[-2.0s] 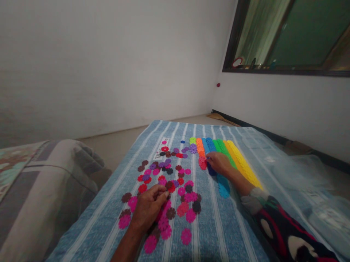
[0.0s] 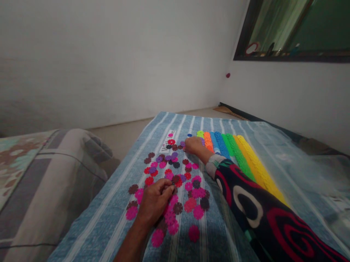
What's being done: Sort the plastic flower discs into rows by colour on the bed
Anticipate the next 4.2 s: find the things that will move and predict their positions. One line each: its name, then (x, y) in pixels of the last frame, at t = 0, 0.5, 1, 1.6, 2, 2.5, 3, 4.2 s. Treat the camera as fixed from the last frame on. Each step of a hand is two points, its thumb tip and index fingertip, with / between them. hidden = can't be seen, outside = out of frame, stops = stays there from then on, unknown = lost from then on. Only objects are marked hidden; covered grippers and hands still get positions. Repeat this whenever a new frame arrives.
purple flower disc: (182, 156) (193, 151) stops
red flower disc: (186, 146) (184, 145) (211, 158) (210, 157) (211, 159) (212, 161) stops
left hand: (173, 187)/(173, 191) (173, 187)/(173, 190) (174, 185)/(173, 187) (174, 186)/(173, 188) (174, 186)/(173, 189) (174, 187)/(173, 190) (173, 186)/(176, 184) (179, 184)/(179, 182)
right hand: (185, 149)/(186, 146) (185, 143)/(184, 145) (212, 158)/(210, 158) (214, 161)/(209, 162) (215, 157)/(211, 159) (211, 162)/(210, 165) (202, 188)/(200, 192) (206, 184)/(202, 189)

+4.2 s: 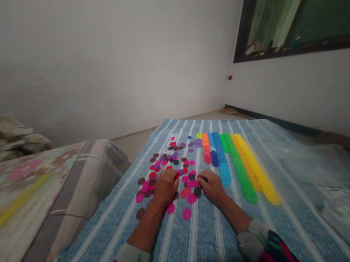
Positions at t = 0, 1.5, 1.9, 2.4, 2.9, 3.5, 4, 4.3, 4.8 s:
red flower disc: (177, 175) (190, 175) (204, 161) (207, 162) stops
left hand: (177, 178)/(178, 176) (190, 175)/(192, 176) (201, 161)/(203, 163) (201, 160)/(204, 156) (167, 168)/(166, 171) (168, 168)/(167, 169) (182, 168)/(184, 169) (184, 170)/(186, 170) (185, 172)/(184, 170)
right hand: (199, 177)/(197, 182) (199, 175)/(195, 173) (204, 173)/(200, 174) (203, 175)/(200, 177) stops

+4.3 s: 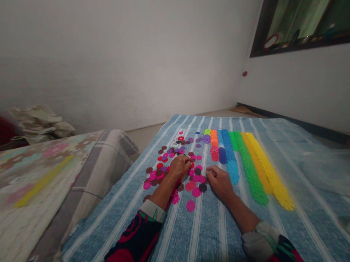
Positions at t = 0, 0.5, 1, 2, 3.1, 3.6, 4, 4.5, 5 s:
red flower disc: (191, 164) (190, 165) (200, 167) (203, 162) (215, 161) (215, 161) (215, 161) (215, 161) hidden
left hand: (190, 163)/(192, 164) (191, 165)/(189, 164) (201, 168)/(196, 169) (204, 162)/(203, 162) (182, 154)/(183, 155) (160, 160)/(161, 162) (153, 161)/(154, 161) (153, 162)/(154, 163) (157, 162)/(158, 164)
right hand: (208, 172)/(205, 173) (208, 171)/(205, 173) (206, 170)/(202, 168) (206, 168)/(207, 173) (206, 171)/(208, 177) stops

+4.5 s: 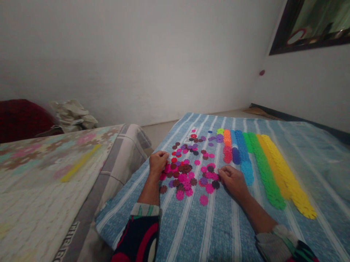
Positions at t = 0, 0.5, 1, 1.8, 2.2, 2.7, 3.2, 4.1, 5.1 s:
red flower disc: (174, 160) (174, 160) (174, 160) (174, 160) (174, 160) hidden hidden (175, 159) (183, 158)
left hand: (168, 154)/(168, 156) (171, 155)/(172, 158) (172, 156)/(173, 158) (180, 161)/(183, 157) (171, 155)/(173, 152) (175, 158)/(177, 158) (181, 166)/(182, 165) (174, 157)/(173, 159) (185, 160)/(182, 162)

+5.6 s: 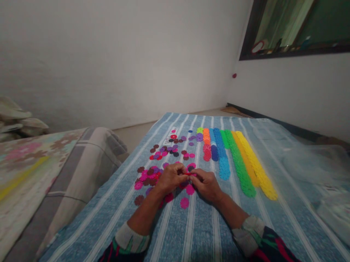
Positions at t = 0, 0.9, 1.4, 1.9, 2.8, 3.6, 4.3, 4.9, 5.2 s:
red flower disc: (187, 174) (207, 157) (207, 159) (206, 158) hidden hidden hidden hidden hidden
left hand: (189, 177)/(185, 177) (187, 174)/(187, 179) (186, 173)/(186, 178) (202, 165)/(200, 162) (205, 159)/(203, 158) (206, 159)/(205, 157) (159, 173)/(164, 174) (155, 181)/(155, 182) (154, 180)/(155, 177)
right hand: (191, 176)/(188, 176) (208, 157)/(208, 160) (209, 158)/(210, 158) (208, 191)/(208, 194) (207, 190)/(207, 192) (208, 190)/(207, 194) (209, 193)/(208, 196) stops

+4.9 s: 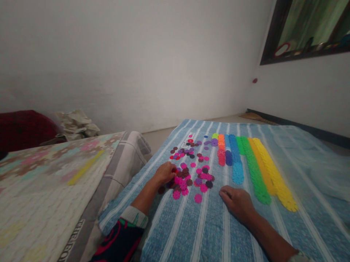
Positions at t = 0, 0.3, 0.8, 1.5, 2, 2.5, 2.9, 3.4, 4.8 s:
red flower disc: (172, 157) (172, 157) (170, 157) (171, 158) (191, 154) (221, 160) (221, 161) stops
left hand: (174, 175)/(175, 176) (173, 175)/(174, 172) (169, 157)/(168, 157) (170, 160)/(170, 159) (190, 155)/(188, 154) (218, 162)/(219, 161) (218, 162)/(220, 161) (217, 162)/(219, 161) (177, 159)/(178, 160)

